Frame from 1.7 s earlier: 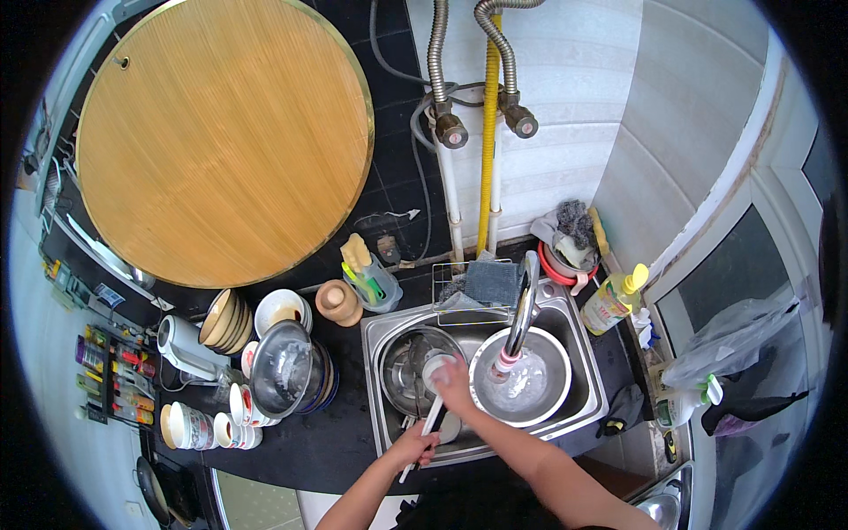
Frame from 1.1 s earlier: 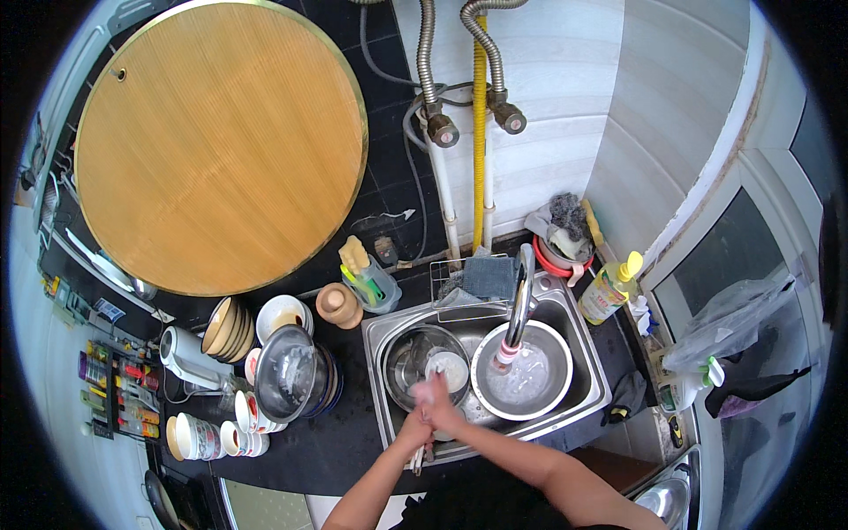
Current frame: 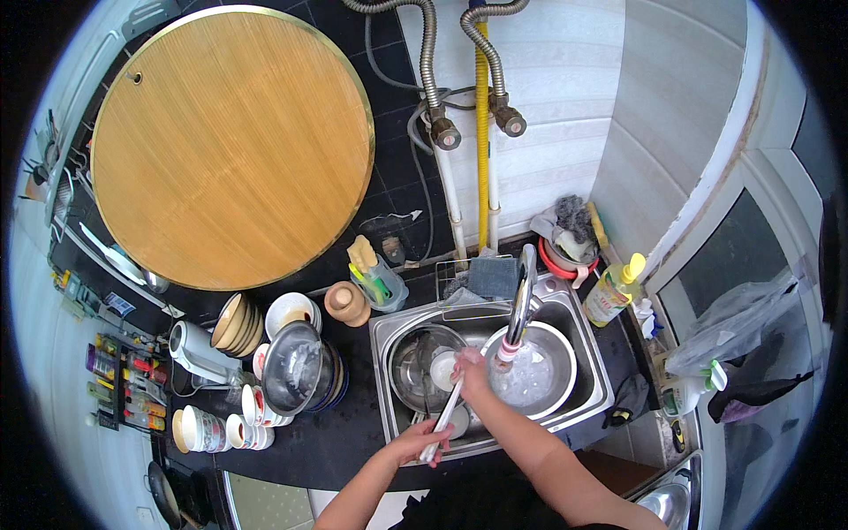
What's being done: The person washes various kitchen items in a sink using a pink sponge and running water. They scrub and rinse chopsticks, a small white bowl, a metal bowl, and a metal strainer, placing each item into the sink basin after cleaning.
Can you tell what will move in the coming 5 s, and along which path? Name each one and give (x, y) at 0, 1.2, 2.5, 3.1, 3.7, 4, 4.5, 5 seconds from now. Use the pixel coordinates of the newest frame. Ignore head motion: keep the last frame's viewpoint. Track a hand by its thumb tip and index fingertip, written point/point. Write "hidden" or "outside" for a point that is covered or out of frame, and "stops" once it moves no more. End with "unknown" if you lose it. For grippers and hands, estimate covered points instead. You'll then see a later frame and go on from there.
bundle of black and white chopsticks: (447, 413) (432, 410) (446, 406) (436, 411) (445, 392) (449, 398) (444, 412) (432, 403)
pink sponge: (466, 360) (436, 376) (465, 349) (443, 371) (421, 402) (480, 352) (461, 361) (472, 350)
right hand: (458, 360)/(464, 350) (436, 390)/(428, 378) (462, 347)/(460, 340) (441, 382)/(436, 368) (419, 417)/(410, 407) (475, 349)/(472, 343) (458, 363)/(459, 352) (457, 361)/(463, 343)

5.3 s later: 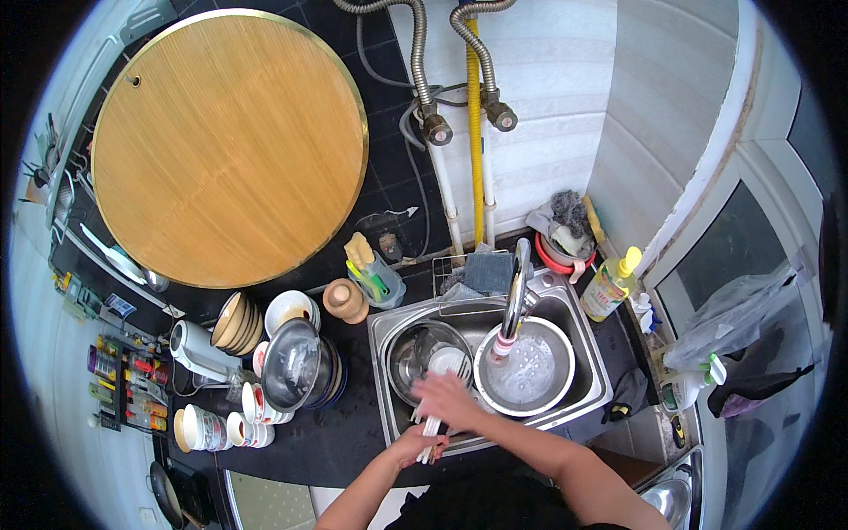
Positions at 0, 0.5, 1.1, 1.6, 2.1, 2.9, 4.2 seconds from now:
bundle of black and white chopsticks: (436, 417) (433, 411) (445, 402) (436, 378) (422, 421) (435, 401) (446, 384)
pink sponge: (428, 390) (444, 361) (474, 350) (423, 389) (430, 410) (442, 359) (476, 348)
left hand: (445, 437)/(449, 431) (440, 437)/(444, 430) (439, 441)/(443, 435) (435, 421)/(441, 417) stops
right hand: (425, 412)/(418, 390) (438, 369)/(435, 356) (467, 344)/(465, 345) (423, 391)/(418, 379) (437, 415)/(421, 404) (435, 376)/(431, 356) (476, 338)/(467, 340)

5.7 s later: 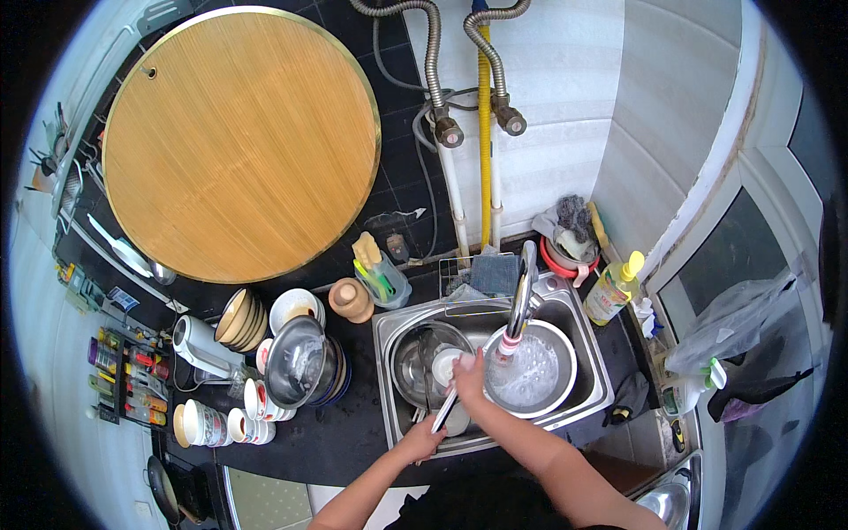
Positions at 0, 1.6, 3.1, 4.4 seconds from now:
bundle of black and white chopsticks: (447, 408) (444, 392) (463, 395) (499, 381)
pink sponge: (465, 363) (436, 376) (478, 370) (514, 379)
left hand: (448, 432)/(441, 426) (445, 423)/(439, 414) (447, 432)/(434, 431) (496, 412)/(487, 413)
right hand: (455, 359)/(476, 349) (437, 382)/(429, 371) (469, 361)/(468, 366) (509, 366)/(507, 371)

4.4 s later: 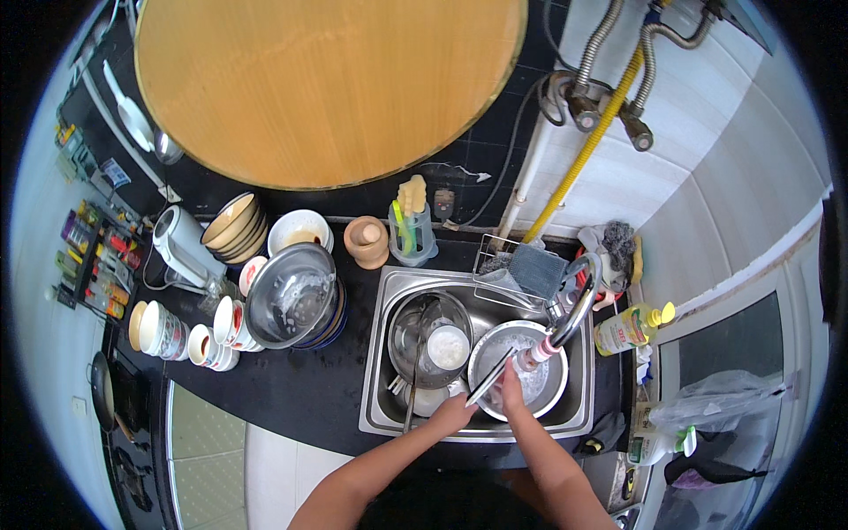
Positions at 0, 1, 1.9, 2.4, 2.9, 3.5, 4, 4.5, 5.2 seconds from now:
bundle of black and white chopsticks: (492, 375) (510, 369) (514, 378) (493, 380) (487, 381) (519, 367) (559, 368) (538, 362) (537, 357)
pink sponge: (504, 378) (505, 376) (506, 380) (484, 373) (483, 372) (502, 382) (549, 361) (530, 357) (534, 348)
pair of white chopsticks: (396, 386) hidden (400, 382) (378, 391) (379, 384) (498, 378) hidden hidden hidden
left hand: (479, 407)/(468, 404) (422, 388)/(407, 372) (392, 397)/(386, 392) (357, 419)/(347, 417) (351, 420)/(340, 417) (471, 388)/(463, 381) (532, 350)/(523, 353) (488, 335)/(494, 338) (490, 329)/(496, 333)
right hand: (505, 364)/(499, 367) (499, 363)/(498, 370) (504, 370)/(501, 372) (491, 362)/(485, 362) (494, 367)/(484, 362) (525, 356)/(514, 357) (566, 359)/(559, 357) (553, 351)/(543, 352) (556, 347)/(544, 349)

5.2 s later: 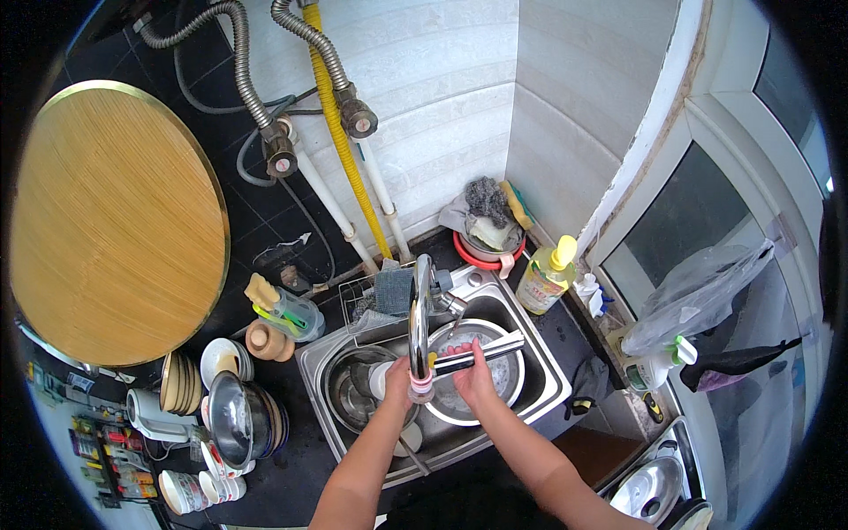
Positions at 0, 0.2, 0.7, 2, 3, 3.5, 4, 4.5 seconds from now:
bundle of black and white chopsticks: (466, 358) (452, 367) (419, 397) (415, 411) (478, 350) (448, 367) (407, 384) (401, 386)
pink sponge: (457, 352) (463, 362) (477, 386) stops
left hand: (408, 357)/(416, 358) (406, 367)/(419, 372) (411, 426)/(406, 432) (412, 441)/(414, 434) (425, 353)/(431, 360) (389, 366)/(401, 375) (365, 386)/(374, 392) (368, 391)/(378, 394)
right hand: (478, 340)/(467, 348) (461, 348)/(450, 349) (428, 369)/(423, 360) (423, 371)/(407, 365) (481, 335)/(473, 329) (450, 363)/(449, 352) (423, 349)/(421, 357) (414, 342)/(406, 355)

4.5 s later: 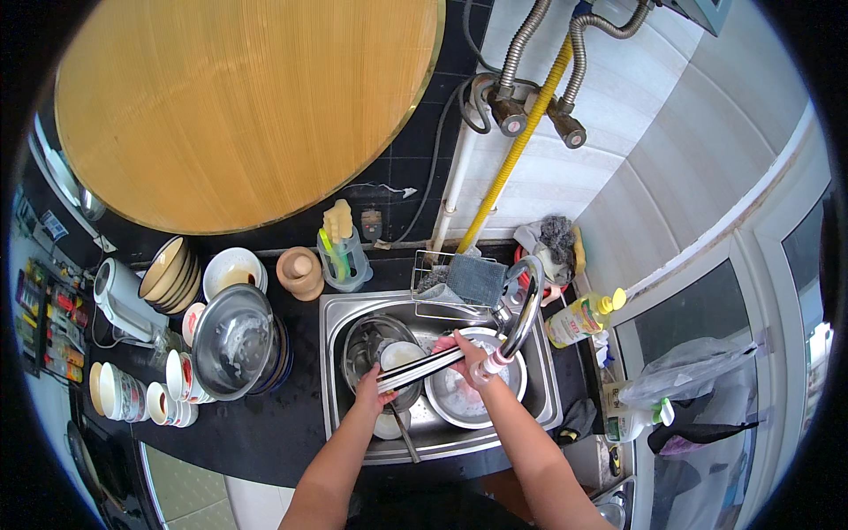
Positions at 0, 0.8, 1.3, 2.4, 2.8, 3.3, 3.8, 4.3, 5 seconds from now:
bundle of black and white chopsticks: (419, 368) (455, 376) (469, 365) (479, 366) (487, 369) (488, 369) (482, 368) (476, 363) (489, 366)
left hand: (377, 363)/(384, 369) (465, 360)/(450, 340) (454, 360)/(448, 352) (469, 362)/(458, 343) (439, 366)/(439, 362) (428, 350)/(436, 354) (430, 350)/(431, 354) (459, 358)/(449, 345) (471, 377)/(471, 358)
right hand: (458, 330)/(441, 340) (478, 356)/(459, 349) (476, 353)/(457, 346) (483, 356)/(464, 349) (513, 357)/(498, 364) (504, 352)/(493, 362) (486, 352)/(471, 348) (482, 355)/(462, 344) (487, 352)/(470, 353)

